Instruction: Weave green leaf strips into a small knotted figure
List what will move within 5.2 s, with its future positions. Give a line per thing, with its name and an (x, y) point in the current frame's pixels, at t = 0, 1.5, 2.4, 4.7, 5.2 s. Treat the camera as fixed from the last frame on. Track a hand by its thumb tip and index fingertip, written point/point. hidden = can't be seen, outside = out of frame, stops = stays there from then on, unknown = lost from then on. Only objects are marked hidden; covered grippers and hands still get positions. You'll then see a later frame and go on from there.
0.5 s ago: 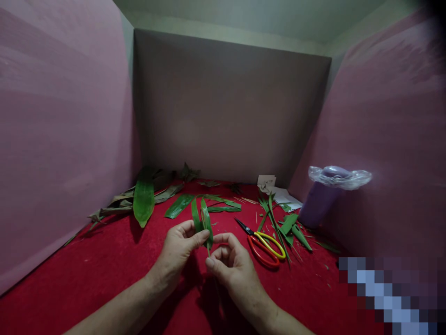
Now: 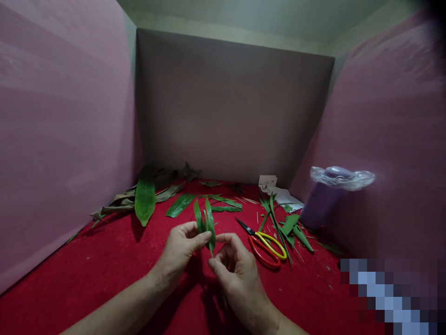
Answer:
left hand: (215, 233)/(214, 232) (216, 234)/(217, 235) (217, 237)/(216, 242) (211, 230)/(209, 232) (212, 233)/(213, 235)
right hand: (214, 259)/(213, 244) (213, 263)/(217, 234) (215, 250)/(217, 264) unknown

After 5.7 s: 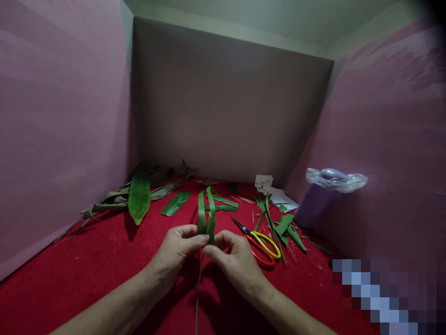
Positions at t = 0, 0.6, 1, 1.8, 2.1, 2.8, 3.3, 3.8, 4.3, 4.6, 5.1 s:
split green leaf with long thin stem: (207, 231) (216, 240) (211, 238) (212, 237) (211, 237) (209, 234) (206, 233) (207, 233) (212, 239) (205, 230) (206, 232)
left hand: (212, 237)/(211, 238) (218, 248)/(215, 251) (215, 244)/(215, 244) (215, 242)/(214, 244) (216, 242)/(213, 244) (214, 238)/(211, 241) (211, 235)/(210, 236) (213, 237)/(214, 236) (217, 246)/(217, 243) (210, 232)/(210, 231) (212, 237)/(214, 232)
right hand: (209, 240)/(212, 249) (224, 227)/(225, 234) (222, 233)/(224, 237) (232, 230)/(227, 218) (227, 231)/(221, 226) (227, 227)/(224, 225) (225, 231)/(222, 235) (224, 236)/(219, 233) (227, 230)/(223, 228) (227, 227)/(225, 226) (222, 233)/(221, 232)

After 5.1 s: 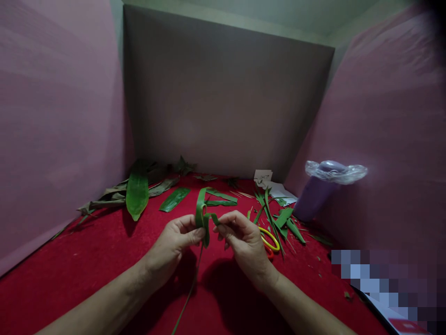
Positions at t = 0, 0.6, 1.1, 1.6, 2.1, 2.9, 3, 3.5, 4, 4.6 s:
split green leaf with long thin stem: (203, 226) (206, 230) (211, 235) (213, 238) (214, 236) (218, 236) (217, 237) (205, 227) (200, 223) (208, 231)
left hand: (209, 231)/(211, 226) (214, 236)/(215, 233) (215, 242)/(209, 245) (216, 245)/(211, 247) (217, 242)/(213, 246) (215, 242)/(218, 246) (216, 241)/(217, 245) (209, 229)/(202, 236) (203, 223)/(203, 226) (212, 232)/(208, 237)
right hand: (219, 227)/(219, 226) (224, 220)/(218, 219) (224, 219)/(224, 228) (219, 223)/(222, 230) (220, 221)/(222, 226) (221, 220)/(225, 225) (221, 220)/(224, 225) (222, 222)/(220, 213) (224, 220)/(222, 223) (220, 222)/(221, 225)

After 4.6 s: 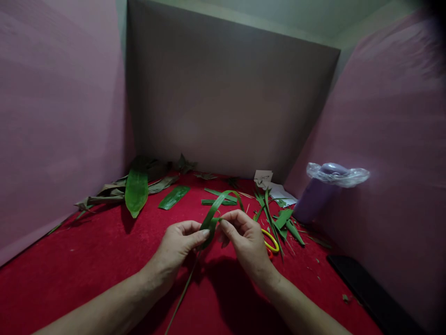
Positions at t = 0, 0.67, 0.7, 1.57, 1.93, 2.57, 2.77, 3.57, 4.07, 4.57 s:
split green leaf with long thin stem: (208, 230) (208, 228) (208, 228) (209, 229) (208, 228) (207, 226) (208, 228) (209, 229) (219, 242) (226, 255)
left hand: (212, 231)/(208, 236) (213, 232)/(207, 237) (213, 232)/(207, 237) (211, 231)/(211, 236) (212, 231)/(210, 235) (209, 229)/(206, 232) (210, 230)/(206, 234) (209, 232)/(206, 236) (221, 244)/(214, 252) (230, 260)/(218, 262)
right hand: (220, 222)/(221, 224) (218, 229)/(215, 226) (218, 229)/(215, 227) (216, 227)/(217, 230) (215, 228)/(217, 230) (213, 230)/(213, 228) (213, 230)/(213, 230) (214, 227)/(212, 225) (228, 212)/(229, 223) (219, 219)/(225, 228)

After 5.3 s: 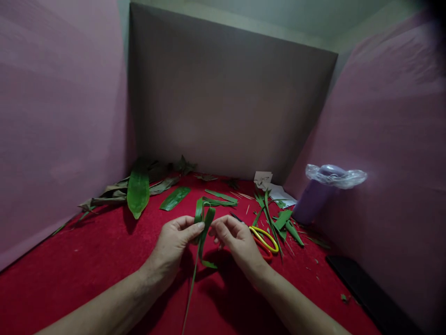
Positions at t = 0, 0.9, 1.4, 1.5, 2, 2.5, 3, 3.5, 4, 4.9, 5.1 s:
split green leaf with long thin stem: (204, 221) (202, 221) (210, 224) (210, 225) (210, 226) (207, 227) (212, 233) (214, 236) (211, 233) (207, 231) (210, 235)
left hand: (207, 224)/(206, 226) (204, 223)/(204, 225) (212, 230)/(210, 236) (212, 231)/(210, 237) (212, 231)/(209, 237) (211, 231)/(205, 238) (216, 238)/(209, 242) (217, 242)/(206, 247) (213, 238)/(207, 244) (211, 234)/(204, 240) (215, 238)/(207, 244)
right hand: (216, 223)/(212, 229) (213, 229)/(213, 238) (219, 226)/(216, 228) (220, 227)/(216, 227) (217, 227)/(215, 232) (212, 235)/(210, 237) (222, 221)/(224, 241) (225, 219)/(228, 236) (220, 219)/(222, 237) (219, 225)/(218, 221) (223, 223)/(223, 221)

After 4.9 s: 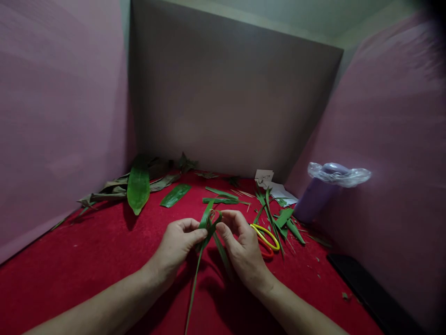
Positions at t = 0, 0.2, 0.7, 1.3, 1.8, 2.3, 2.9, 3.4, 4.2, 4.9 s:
split green leaf with long thin stem: (208, 228) (211, 231) (214, 235) (214, 235) (210, 226) (207, 223) (212, 232) (215, 235) (213, 233) (215, 232)
left hand: (212, 230)/(204, 237) (216, 235)/(208, 241) (221, 241)/(211, 244) (219, 244)/(211, 245) (214, 233)/(210, 238) (208, 226)/(206, 231) (218, 238)/(210, 242) (221, 240)/(213, 244) (219, 237)/(212, 242) (218, 236)/(214, 227)
right hand: (220, 222)/(219, 218) (224, 219)/(224, 218) (227, 219)/(223, 222) (224, 217)/(220, 226) (216, 223)/(213, 219) (214, 236)/(208, 230) (226, 222)/(221, 220) (224, 218)/(222, 224) (225, 221)/(223, 219) (224, 218)/(220, 224)

